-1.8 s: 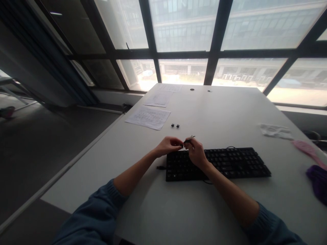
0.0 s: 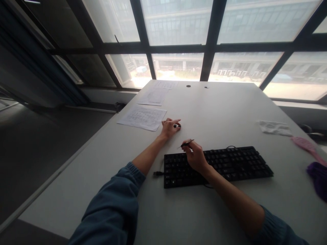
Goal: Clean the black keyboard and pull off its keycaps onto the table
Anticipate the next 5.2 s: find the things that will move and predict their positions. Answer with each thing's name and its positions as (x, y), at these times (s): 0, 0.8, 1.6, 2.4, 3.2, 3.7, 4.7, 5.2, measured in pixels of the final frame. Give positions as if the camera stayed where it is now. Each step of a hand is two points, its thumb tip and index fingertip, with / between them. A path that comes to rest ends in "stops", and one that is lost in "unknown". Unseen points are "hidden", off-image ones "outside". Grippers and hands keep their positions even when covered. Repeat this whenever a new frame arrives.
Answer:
wire keycap puller with black handle: (187, 143) (185, 145) (189, 146) (191, 147) (188, 146) (187, 145) (188, 144) (189, 122)
black keycap: hidden hidden hidden (183, 150) (184, 126) stops
left hand: (180, 128)/(181, 120) (177, 147)/(181, 146) (184, 154)/(186, 151) (183, 151)/(184, 150) (181, 127)/(186, 119) (181, 128)/(187, 116) (175, 127)/(178, 119) (176, 128)/(178, 118)
right hand: (185, 146)/(182, 147) (186, 150)/(183, 152) (188, 149)/(186, 150) (189, 149)/(184, 152) (188, 148)/(184, 149) (187, 148)/(184, 149) (188, 146)/(186, 147) (186, 124)/(186, 125)

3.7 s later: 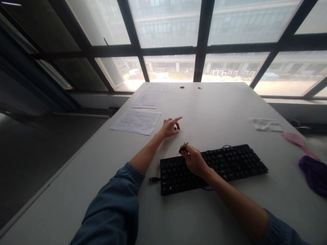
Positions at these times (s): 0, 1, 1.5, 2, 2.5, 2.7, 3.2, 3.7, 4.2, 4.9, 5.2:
wire keycap puller with black handle: (183, 148) (184, 147) (184, 124) (183, 124) (181, 125) (182, 124) (184, 124) (190, 136) (185, 146) (183, 147) (185, 154)
left hand: (177, 130)/(182, 118) (170, 130)/(173, 121) (171, 130)/(172, 120) (172, 130)/(173, 120) (172, 130)/(173, 120) (172, 131)/(173, 120) (165, 131)/(166, 121) (166, 130)/(167, 121) (166, 128)/(165, 117) (176, 159)/(180, 157) (182, 161)/(183, 155)
right hand: (183, 151)/(180, 153) (184, 150)/(182, 150) (181, 126)/(181, 127) (179, 127)/(179, 127) (179, 127)/(178, 127) (179, 127)/(178, 127) (181, 127)/(181, 126) (187, 138)/(188, 139) (186, 150)/(184, 152) (184, 151)/(183, 154) (186, 155)/(183, 158)

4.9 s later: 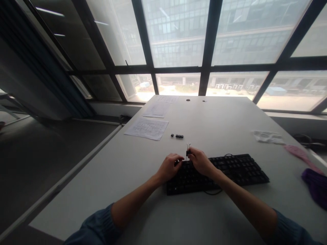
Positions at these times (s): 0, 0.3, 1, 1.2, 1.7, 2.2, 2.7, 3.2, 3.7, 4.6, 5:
wire keycap puller with black handle: (188, 152) (190, 158) (192, 154) (191, 155) (196, 149) (194, 149) (196, 148) (197, 148) (194, 151) (198, 151) (199, 149)
black keycap: hidden hidden hidden hidden (189, 158) (186, 143) (187, 136) stops
left hand: (182, 162)/(185, 161) (187, 165)/(187, 160) (188, 163)/(189, 160) (189, 164)/(188, 161) (188, 161)/(191, 156) (187, 146)/(187, 144) (187, 138)/(189, 133) (186, 138)/(186, 131) (187, 143)/(190, 142) (194, 159)/(196, 158) (193, 159)/(196, 155)
right hand: (189, 155)/(188, 158) (191, 158)/(188, 161) (192, 156)/(190, 158) (192, 157)/(190, 159) (194, 151)/(194, 154) (193, 152)/(193, 153) (194, 150)/(194, 151) (196, 148)/(196, 150) (196, 154)/(194, 156) (198, 154)/(197, 156) (199, 152)/(198, 154)

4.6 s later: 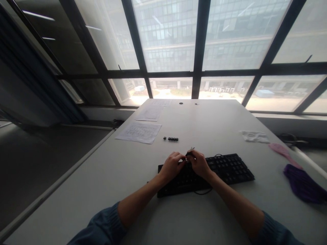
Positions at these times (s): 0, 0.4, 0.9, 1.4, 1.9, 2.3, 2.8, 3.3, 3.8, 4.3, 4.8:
wire keycap puller with black handle: (189, 153) (190, 150) (192, 149) (193, 148) (193, 147) (192, 149) (189, 153) (188, 154) (192, 155) (196, 149) (195, 150)
black keycap: hidden hidden (187, 158) (181, 138) stops
left hand: (185, 161)/(187, 160) (184, 161)/(187, 157) (184, 158)/(188, 156) (181, 139)/(184, 133) (180, 139)/(182, 133) (178, 137)/(179, 132) (182, 157)/(185, 156) (183, 158)/(188, 158) (190, 162)/(191, 162) (190, 160)/(193, 159) (190, 160)/(195, 158)
right hand: (189, 155)/(188, 157) (190, 154)/(189, 156) (191, 151)/(190, 152) (192, 150)/(192, 152) (193, 150)/(192, 151) (192, 151)/(190, 151) (190, 155)/(189, 158) (191, 157)/(189, 160) (193, 156)/(191, 157) (195, 152)/(195, 154) (194, 152)/(194, 153)

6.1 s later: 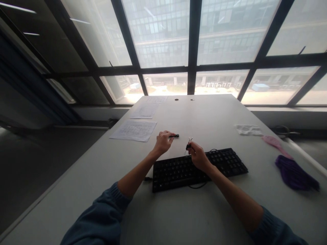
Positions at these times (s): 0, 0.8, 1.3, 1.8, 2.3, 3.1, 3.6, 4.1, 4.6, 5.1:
black keycap: hidden hidden (189, 153) (182, 135) stops
left hand: (174, 139)/(176, 136) (187, 155)/(189, 154) (188, 157)/(192, 155) (182, 136)/(182, 135) (180, 135)/(180, 133) (177, 137)/(176, 135) (180, 146)/(181, 143) (185, 158)/(187, 157) (183, 155)/(190, 155) (191, 157)/(192, 157)
right hand: (189, 149)/(187, 150) (191, 149)/(191, 151) (191, 148)/(191, 148) (192, 146)/(192, 148) (191, 147)/(190, 148) (191, 147)/(190, 148) (194, 146)/(192, 147) (192, 149)/(191, 151) (192, 151)/(190, 154) (194, 152)/(192, 155)

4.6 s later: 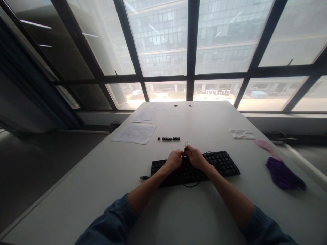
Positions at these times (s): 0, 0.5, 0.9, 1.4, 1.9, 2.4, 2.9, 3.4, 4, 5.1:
wire keycap puller with black handle: (185, 149) (188, 152) (191, 147) (192, 146) (194, 144) (194, 144) (197, 143) (191, 150) (197, 146) (204, 142)
black keycap: hidden hidden hidden (190, 152) (182, 138) (182, 137) (182, 139) (182, 139) (182, 139) hidden
black keycap: hidden hidden hidden hidden hidden hidden hidden hidden (192, 153) (186, 139)
left hand: (180, 156)/(186, 157) (187, 158)/(188, 158) (187, 156)/(189, 151) (189, 156)/(193, 153) (184, 141)/(184, 139) (182, 138)/(184, 134) (180, 135)/(180, 131) (190, 158)/(191, 156) (192, 154)/(194, 152) (187, 138)/(187, 137)
right hand: (188, 152)/(186, 155) (189, 153)/(188, 156) (191, 150)/(190, 151) (191, 149)/(191, 148) (193, 147)/(192, 147) (193, 147)/(192, 148) (196, 144)/(195, 145) (192, 152)/(191, 155) (197, 148)/(196, 150) (203, 143)/(201, 144)

